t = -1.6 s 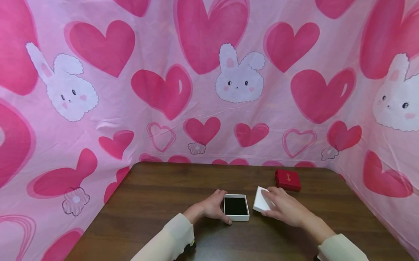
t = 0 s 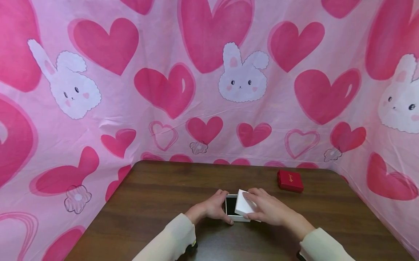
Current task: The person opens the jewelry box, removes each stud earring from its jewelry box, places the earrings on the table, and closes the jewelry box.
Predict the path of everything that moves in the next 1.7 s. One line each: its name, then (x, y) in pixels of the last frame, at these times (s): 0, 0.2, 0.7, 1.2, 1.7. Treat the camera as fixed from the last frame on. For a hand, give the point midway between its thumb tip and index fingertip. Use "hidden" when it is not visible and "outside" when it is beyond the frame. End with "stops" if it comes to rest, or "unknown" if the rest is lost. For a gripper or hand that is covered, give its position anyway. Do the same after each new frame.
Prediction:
white jewelry box lid: (246, 204) (244, 203) (238, 202) (236, 202) (234, 206)
right hand: (244, 207) (242, 207) (235, 206) (232, 208) (230, 212)

